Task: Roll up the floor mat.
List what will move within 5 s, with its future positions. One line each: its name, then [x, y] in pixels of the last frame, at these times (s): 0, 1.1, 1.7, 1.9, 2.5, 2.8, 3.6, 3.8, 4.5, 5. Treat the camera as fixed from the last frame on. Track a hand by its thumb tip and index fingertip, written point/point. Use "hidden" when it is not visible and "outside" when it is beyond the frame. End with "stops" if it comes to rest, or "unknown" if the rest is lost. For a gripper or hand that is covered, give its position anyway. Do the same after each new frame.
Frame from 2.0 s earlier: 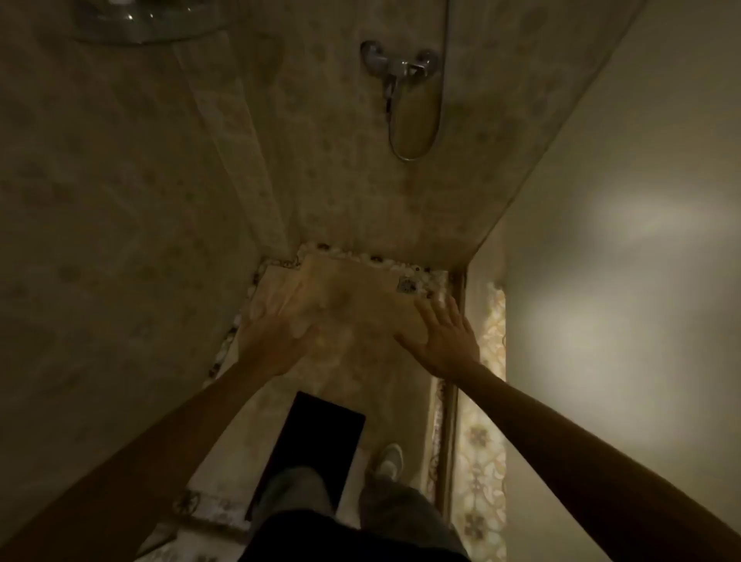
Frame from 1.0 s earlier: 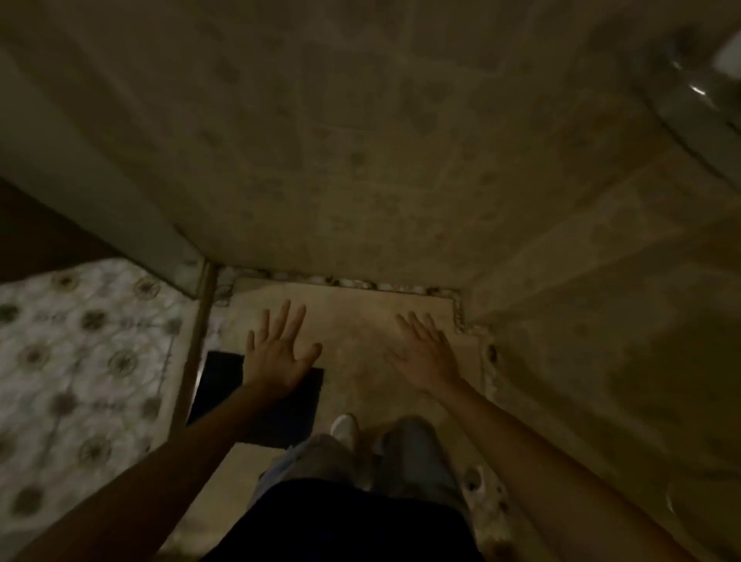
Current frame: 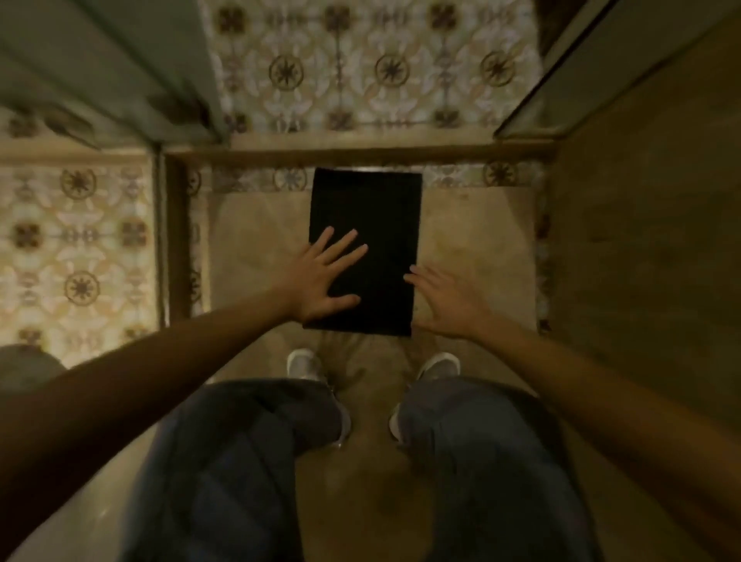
left hand: [361, 296]/[365, 243] [344, 316]/[349, 310] [348, 318]/[356, 311] [352, 335]/[355, 323] [354, 318]/[364, 308] [351, 316]/[359, 299] [342, 311]/[353, 293] [337, 312]/[351, 294] [351, 296]/[359, 282] [342, 295]/[353, 274]
right hand: [409, 321]/[408, 271] [399, 315]/[394, 308] [408, 319]/[405, 312] [402, 334]/[404, 317] [403, 316]/[401, 306] [403, 307]/[401, 298] [403, 312]/[409, 292] [408, 310]/[405, 290] [405, 300]/[397, 284] [400, 294]/[398, 276]

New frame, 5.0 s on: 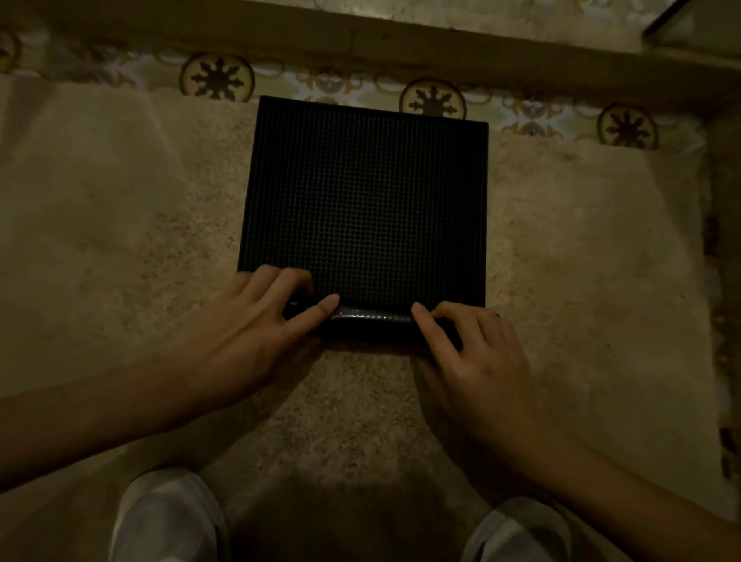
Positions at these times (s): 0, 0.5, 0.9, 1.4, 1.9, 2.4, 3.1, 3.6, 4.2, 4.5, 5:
black rubber floor mat: [365, 224] [366, 214] [366, 211] [367, 192] [369, 186] [368, 181] [369, 167] [371, 159] [370, 146] [375, 139] [370, 125]
left hand: [293, 337]/[324, 288] [282, 314]/[318, 273] [271, 312]/[311, 268] [302, 260]/[323, 228] [315, 247]/[331, 187] [301, 240]/[318, 196] [314, 219]/[326, 174] [317, 204]/[327, 127] [327, 192]/[335, 121] [329, 187]/[341, 109] [337, 163]/[342, 76]
right hand: [429, 347]/[432, 302] [425, 323]/[426, 282] [433, 318]/[429, 275] [438, 280]/[437, 242] [439, 264]/[440, 214] [433, 269]/[445, 204] [447, 235]/[453, 191] [463, 217]/[448, 176] [453, 176]/[456, 134] [432, 185]/[449, 133] [443, 140]/[453, 101]

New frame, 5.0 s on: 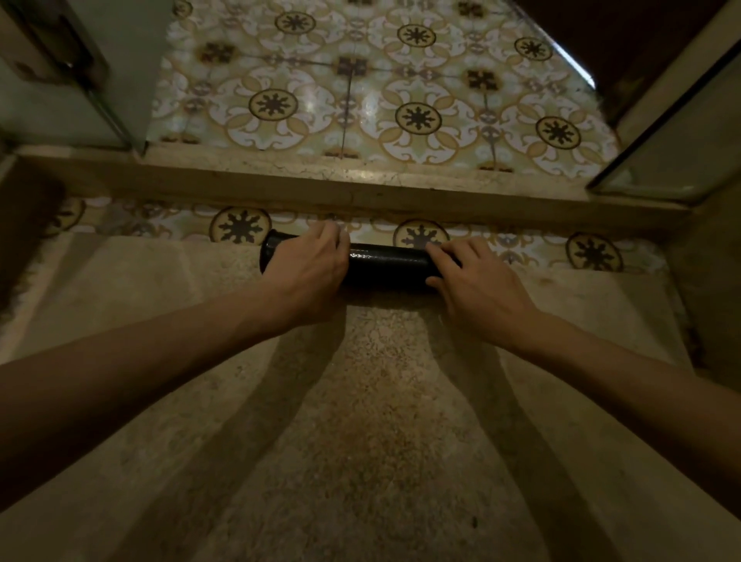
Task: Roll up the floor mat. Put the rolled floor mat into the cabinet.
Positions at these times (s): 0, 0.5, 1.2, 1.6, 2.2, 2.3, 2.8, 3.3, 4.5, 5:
black rubber floor mat: [368, 265] [374, 244] [377, 234] [376, 246] hidden hidden hidden hidden hidden outside
left hand: [340, 297]/[344, 230] [355, 279]/[355, 215] [353, 262]/[354, 213] [350, 270]/[352, 220] unknown
right hand: [432, 277]/[438, 245] [427, 248]/[433, 225] [399, 274]/[425, 226] [408, 275]/[422, 232] unknown

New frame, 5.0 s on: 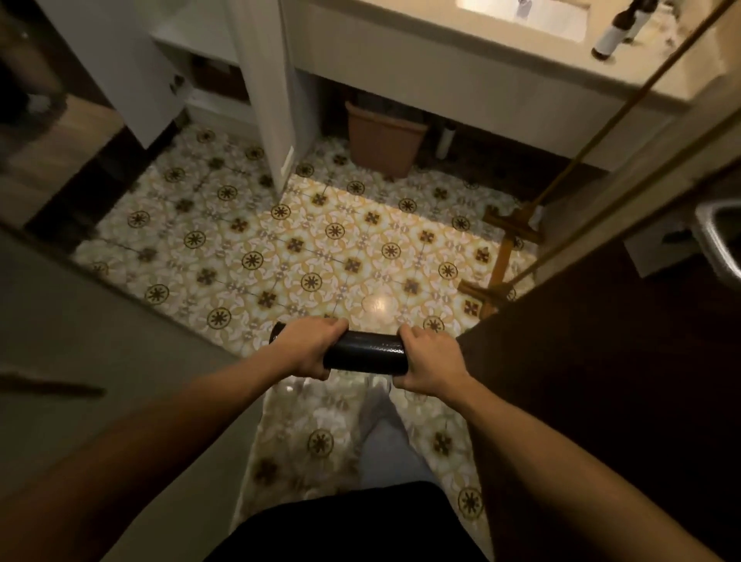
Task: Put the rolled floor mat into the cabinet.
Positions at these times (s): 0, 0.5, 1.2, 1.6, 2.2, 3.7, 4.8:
black rubber floor mat: [361, 351] [302, 220] [165, 105] [126, 57] [155, 64] [220, 96] [217, 97]
left hand: [326, 375]/[340, 338] [282, 244]/[281, 218] [145, 119]/[147, 100] [107, 67]/[113, 52] [136, 64]/[148, 57] [207, 99]/[211, 87] [204, 101]/[210, 79]
right hand: [394, 379]/[403, 343] [336, 230]/[333, 206] [195, 111]/[197, 96] [151, 62]/[156, 51] [164, 73]/[179, 66] [229, 105]/[232, 90] [226, 108]/[227, 87]

